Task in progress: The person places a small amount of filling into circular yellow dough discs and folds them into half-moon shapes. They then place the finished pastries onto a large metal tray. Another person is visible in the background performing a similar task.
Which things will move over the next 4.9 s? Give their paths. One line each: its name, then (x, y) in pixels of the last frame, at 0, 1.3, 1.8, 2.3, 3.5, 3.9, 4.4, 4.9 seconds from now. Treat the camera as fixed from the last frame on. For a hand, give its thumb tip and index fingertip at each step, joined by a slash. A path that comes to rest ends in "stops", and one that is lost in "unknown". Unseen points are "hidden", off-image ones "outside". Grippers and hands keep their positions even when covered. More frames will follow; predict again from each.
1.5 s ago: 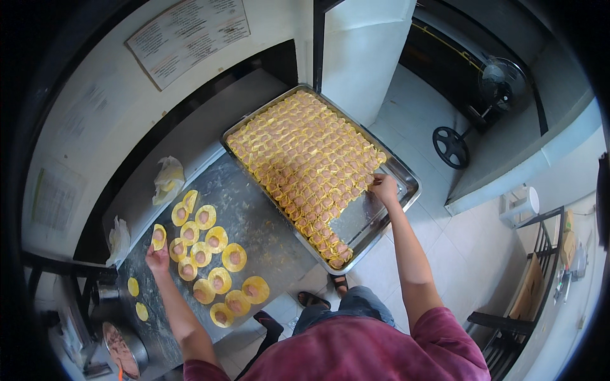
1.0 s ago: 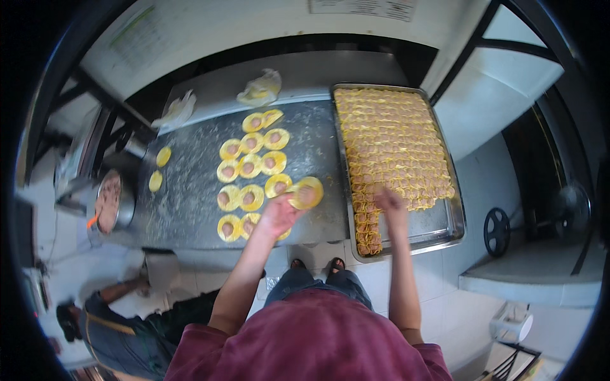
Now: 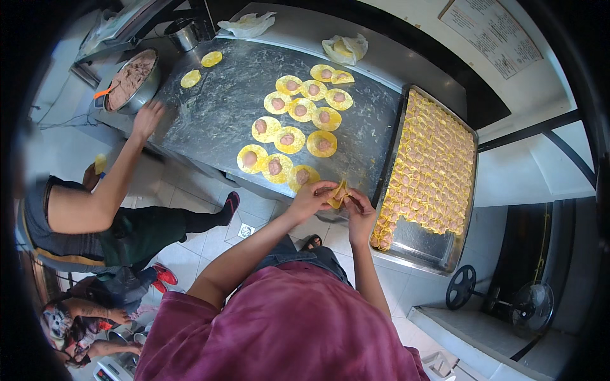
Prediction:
yellow dough disc with filling: (338, 194) (333, 202) (334, 203) (334, 204) (376, 213) (436, 243) (438, 236) (449, 236)
yellow dough disc with filling: (324, 73) (324, 73) (324, 73) (324, 73) (324, 73) (328, 76) (311, 65) (378, 132)
left hand: (332, 193)/(336, 186) (323, 202)/(328, 195) (323, 205)/(335, 193) (330, 205)/(333, 197) (291, 72)/(288, 67) (300, 73)/(298, 70) (284, 57)/(290, 58) (324, 113)/(332, 113)
right hand: (347, 200)/(349, 191) (338, 208)/(341, 195) (339, 210)/(340, 199) (340, 210)/(342, 199) (369, 216)/(380, 206) (432, 244)/(441, 245) (434, 235)/(444, 233) (444, 236)/(455, 234)

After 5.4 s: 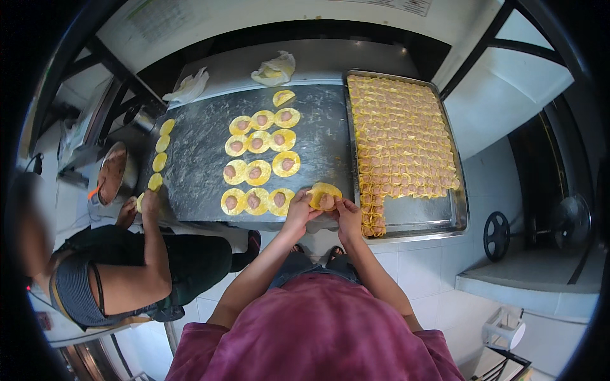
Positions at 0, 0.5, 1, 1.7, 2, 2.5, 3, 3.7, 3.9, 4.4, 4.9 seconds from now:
yellow dough disc with filling: (325, 198) (317, 194) (317, 192) (313, 193) (315, 200) (310, 200) (316, 200) (317, 196) (316, 192) (330, 189) (450, 202)
left hand: (311, 194)/(315, 190) (307, 189)/(310, 187) (314, 192)/(317, 186) (311, 204)/(310, 198) (309, 207)/(312, 193) (309, 206)/(313, 194) (313, 206)/(315, 198) (314, 201)/(318, 192) (313, 199)/(318, 191) (281, 137)/(286, 133) (264, 108)/(259, 105)
right hand: (338, 197)/(332, 199) (336, 195)/(329, 195) (326, 198)/(327, 189) (329, 200)/(331, 191) (328, 206)/(326, 194) (321, 206)/(320, 196) (327, 207)/(325, 197) (324, 204)/(327, 194) (324, 201)/(325, 189) (326, 199)/(331, 188) (445, 208)/(455, 202)

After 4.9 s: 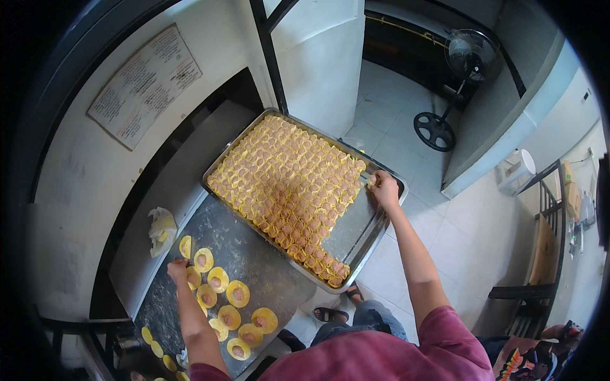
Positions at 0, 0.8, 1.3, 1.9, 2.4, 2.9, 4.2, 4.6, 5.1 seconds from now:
yellow dough disc with filling: (186, 247) (183, 250) (204, 268) (276, 300) (279, 303) (278, 304) (271, 301) (274, 303) (284, 304)
left hand: (186, 260)/(180, 261) (172, 257)/(176, 258) (200, 277)/(206, 270) (272, 303)/(267, 296) (279, 309)/(271, 300) (276, 305)/(273, 296) (269, 303)/(264, 297) (273, 302)/(269, 299) (289, 307)/(277, 297)
right hand: (372, 187)/(375, 173) (373, 185)/(373, 172) (280, 253)/(277, 251) (284, 281)/(284, 284) (285, 284)/(286, 287) (285, 284)/(285, 287) (285, 288)/(275, 283) (284, 290)/(276, 285) (295, 293)/(286, 289)

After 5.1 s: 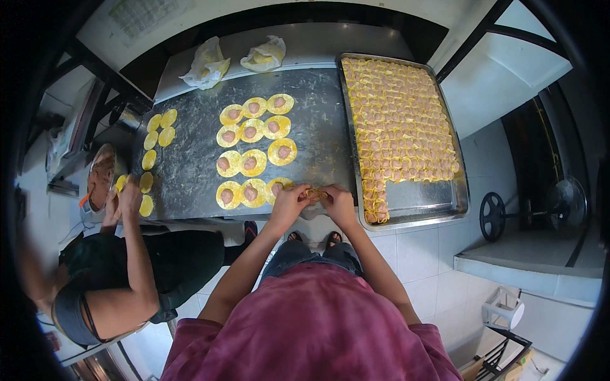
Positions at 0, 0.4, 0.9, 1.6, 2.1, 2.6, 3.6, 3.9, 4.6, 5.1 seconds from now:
yellow dough disc with filling: (315, 194) (317, 198) (317, 197) (317, 194) (319, 192) (324, 191) (454, 182) (453, 182) hidden hidden
yellow dough disc with filling: (232, 114) (232, 114) (232, 114) (232, 114) (232, 114) (232, 114) (216, 112) (237, 116) (310, 182) (315, 178)
left hand: (309, 203)/(309, 186) (310, 201)/(310, 193) (310, 200)/(312, 190) (308, 197)/(311, 185) (313, 196)/(313, 189) (230, 134)/(229, 132) (204, 113)/(213, 109) (222, 117)/(232, 114) (299, 177)/(303, 173) (301, 176)/(305, 173)
right hand: (325, 198)/(322, 187) (325, 202)/(322, 188) (324, 202)/(322, 191) (323, 198)/(323, 186) (324, 196)/(321, 183) (326, 196)/(326, 183) (452, 185)/(459, 182) (453, 185)/(458, 182) (326, 180)/(324, 181) (326, 187)/(326, 177)

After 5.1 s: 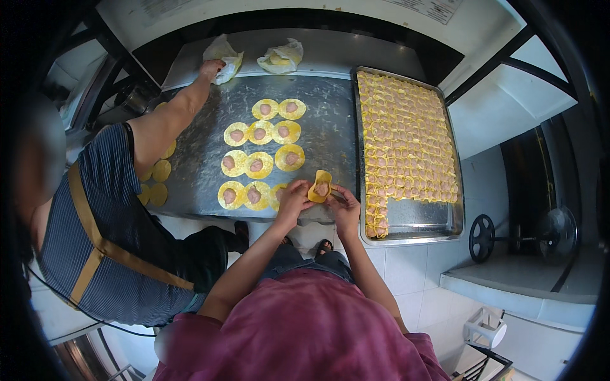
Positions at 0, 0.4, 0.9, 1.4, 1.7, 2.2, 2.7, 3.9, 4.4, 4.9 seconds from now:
yellow dough disc with filling: (321, 188) (323, 190) (318, 199) (319, 200) (318, 200) (319, 201) (324, 205) (329, 197) (400, 214) (392, 205)
left hand: (306, 184)/(310, 181) (316, 186)/(315, 180) (308, 203)/(311, 193) (311, 206)/(309, 202) (314, 206)/(313, 194) (316, 208)/(316, 198) (317, 208)/(320, 197) (307, 183)/(309, 178) (251, 116)/(245, 111) (246, 104)/(248, 106)
right hand: (329, 198)/(331, 188) (330, 194)/(334, 185) (330, 202)/(330, 193) (324, 205)/(325, 194) (325, 203)/(323, 195) (326, 207)/(326, 194) (330, 210)/(331, 197) (324, 204)/(326, 193) (394, 217)/(404, 208) (389, 212)/(396, 201)

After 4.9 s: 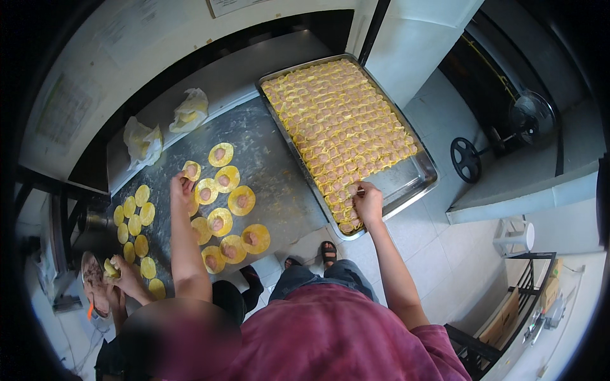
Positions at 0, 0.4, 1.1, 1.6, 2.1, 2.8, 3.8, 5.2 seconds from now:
yellow dough disc with filling: (191, 171) (202, 170) (284, 217) (276, 222) (278, 219) (286, 228) (287, 231) (289, 220)
left hand: (183, 171)/(185, 171) (190, 178)/(195, 174) (271, 211)/(277, 206) (262, 219)/(266, 215) (276, 217)/(273, 211) (283, 232)/(280, 220) (286, 232)/(285, 224) (288, 225)/(287, 212)
right hand: (357, 197)/(358, 183) (356, 196)/(355, 182) (298, 200)/(296, 202) (293, 212)/(290, 210) (291, 213)/(290, 205) (298, 228)/(291, 216) (300, 228)/(293, 218) (303, 220)/(298, 209)

